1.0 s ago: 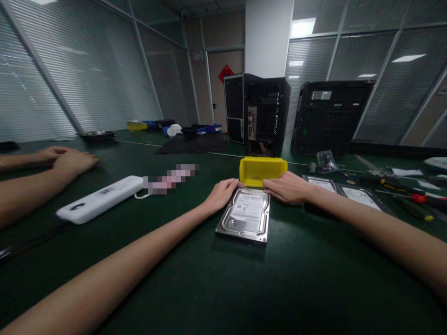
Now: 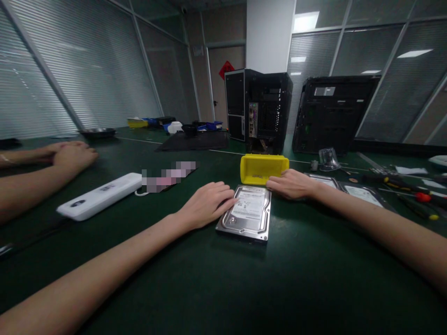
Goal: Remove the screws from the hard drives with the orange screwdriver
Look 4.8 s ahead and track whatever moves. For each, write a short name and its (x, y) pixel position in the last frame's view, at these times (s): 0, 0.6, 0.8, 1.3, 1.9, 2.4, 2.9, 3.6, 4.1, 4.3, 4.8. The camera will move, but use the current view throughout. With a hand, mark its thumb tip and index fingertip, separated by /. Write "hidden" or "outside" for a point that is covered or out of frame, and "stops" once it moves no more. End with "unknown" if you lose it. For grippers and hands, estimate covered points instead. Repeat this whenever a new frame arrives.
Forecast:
left hand: (237, 201)/(231, 206) (236, 202)/(231, 206) (237, 200)/(233, 205) (237, 199)/(232, 203) (237, 200)/(229, 206) (234, 203)/(228, 205) (232, 204)/(230, 205) (236, 203)/(232, 206) (233, 205)/(230, 207) (233, 201)/(230, 202) (256, 198)/(262, 206)
right hand: (274, 191)/(271, 188) (270, 191)/(272, 191) (271, 192)/(274, 191) (270, 177)/(273, 175) (263, 188)/(272, 192) (272, 212)/(272, 209) (272, 211)/(270, 209) (275, 205)/(271, 203) (272, 209)/(269, 210) (266, 202)/(264, 202) (258, 180)/(263, 187)

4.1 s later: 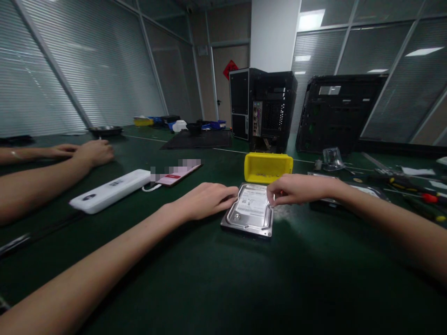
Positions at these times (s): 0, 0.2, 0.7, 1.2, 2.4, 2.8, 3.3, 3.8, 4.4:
left hand: (237, 201)/(234, 203) (237, 197)/(234, 198) (260, 193)/(266, 202) (259, 195)/(263, 204) (215, 224)/(220, 216) (220, 227)/(225, 219) (221, 225)/(223, 219) stops
right hand: (276, 206)/(273, 206) (270, 198)/(267, 199) (263, 175)/(267, 183) (264, 193)/(257, 191) (394, 233)/(386, 239) (398, 226)/(391, 236) (416, 248)/(389, 239) (410, 248)/(392, 245) (375, 228)/(366, 230)

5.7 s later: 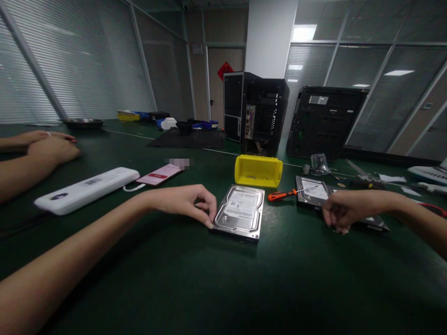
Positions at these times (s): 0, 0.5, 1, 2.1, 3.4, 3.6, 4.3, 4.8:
left hand: (210, 227)/(213, 225) (210, 225)/(212, 224) (209, 226)/(212, 225) (210, 230)/(212, 226) (207, 234)/(212, 227) (207, 233)/(213, 227) (204, 238)/(212, 225) (203, 241)/(208, 227)
right hand: (342, 231)/(331, 227) (344, 233)/(330, 228) (342, 229)/(333, 229) (338, 221)/(334, 224) (338, 227)/(330, 226) (334, 223)/(327, 224) (272, 173)/(271, 176) (246, 187)/(244, 188)

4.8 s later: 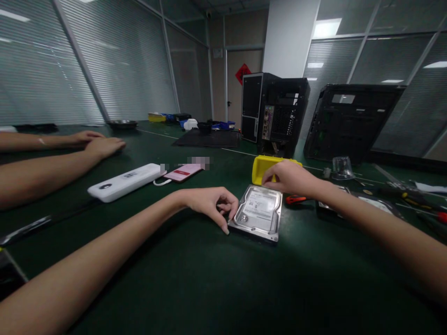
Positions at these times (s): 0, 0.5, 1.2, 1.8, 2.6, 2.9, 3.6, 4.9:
orange and black screwdriver: (300, 199) (300, 199) (300, 199) (300, 199) (300, 199) (300, 199) (310, 218) (283, 156)
right hand: (266, 185)/(263, 186) (236, 222)/(229, 222) (269, 206)/(261, 198) (279, 244)/(275, 239) (287, 176)/(283, 171) (300, 196)/(298, 194) (305, 210)/(289, 201) (294, 150)/(283, 137)

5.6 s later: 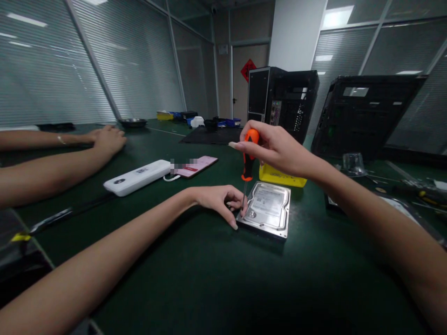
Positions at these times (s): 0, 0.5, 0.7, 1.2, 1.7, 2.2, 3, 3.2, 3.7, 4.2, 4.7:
orange and black screwdriver: (248, 167) (243, 174) (241, 173) (239, 176) (235, 174) (235, 173) (236, 173) (236, 172) (239, 169) (245, 159) (249, 157)
right hand: (238, 151)/(242, 150) (233, 162)/(236, 157) (234, 155)/(228, 153) (226, 153)/(224, 158) (227, 142)/(226, 144) (235, 130)/(224, 146) (232, 138)/(227, 146) (234, 135)/(225, 145) (228, 134)/(236, 143) (239, 123)/(243, 134) (246, 117)/(244, 130)

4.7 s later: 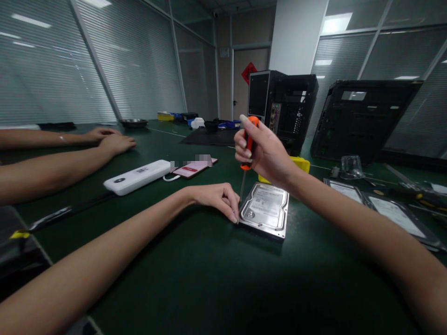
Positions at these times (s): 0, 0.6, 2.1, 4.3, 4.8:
orange and black screwdriver: (247, 156) (252, 169) hidden hidden hidden
left hand: (234, 222)/(239, 222) (245, 183)/(244, 186) (257, 191)/(257, 180) (258, 176)/(258, 170) (263, 169)/(257, 170)
right hand: (245, 118)/(243, 130) (249, 181)/(242, 178) unknown

